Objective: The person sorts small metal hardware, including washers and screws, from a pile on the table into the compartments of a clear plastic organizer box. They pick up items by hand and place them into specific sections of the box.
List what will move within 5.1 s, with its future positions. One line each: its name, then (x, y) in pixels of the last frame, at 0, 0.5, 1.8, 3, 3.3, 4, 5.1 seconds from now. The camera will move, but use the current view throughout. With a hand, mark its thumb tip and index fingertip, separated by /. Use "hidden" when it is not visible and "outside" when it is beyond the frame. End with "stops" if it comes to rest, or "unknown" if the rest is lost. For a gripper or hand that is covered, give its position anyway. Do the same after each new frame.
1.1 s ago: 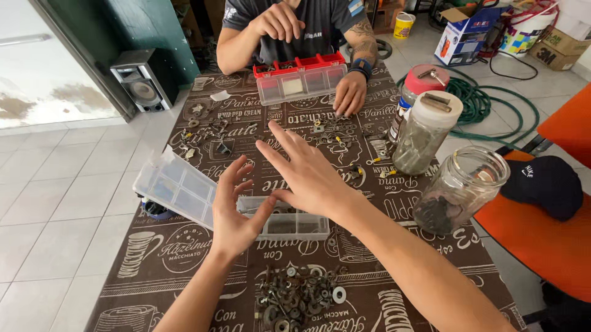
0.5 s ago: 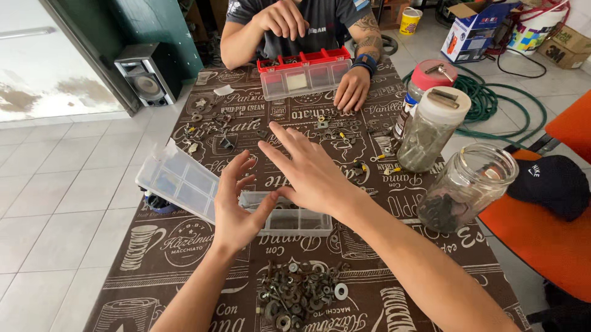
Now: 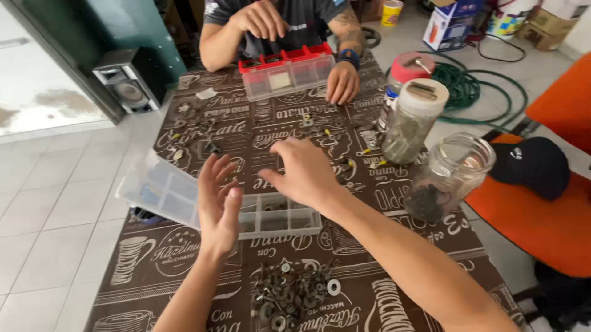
left hand: (238, 194)/(212, 159) (239, 194)/(215, 160) (247, 195)/(217, 161) (244, 194)/(218, 162) (245, 194)/(219, 162) (244, 194)/(219, 162) (269, 201)/(257, 178)
right hand: (265, 179)/(273, 157) (268, 180)/(273, 158) (271, 184)/(273, 164) (278, 125)/(285, 133) (273, 140)/(282, 162) (276, 165)/(296, 179) (257, 153)/(261, 173)

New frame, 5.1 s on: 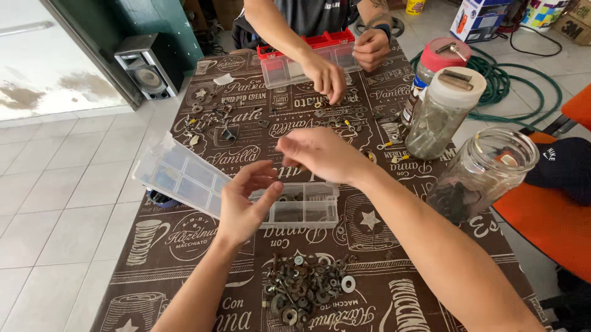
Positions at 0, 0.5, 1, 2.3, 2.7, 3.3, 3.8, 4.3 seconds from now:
left hand: (285, 190)/(273, 166) (280, 185)/(277, 179) (274, 184)/(272, 178) stops
right hand: (276, 138)/(278, 160) (263, 164)/(257, 175) (261, 179)/(259, 171) (269, 189)/(262, 171) (288, 122)/(300, 125) (272, 180)/(265, 166) (275, 177)/(264, 166) (271, 180)/(260, 168)

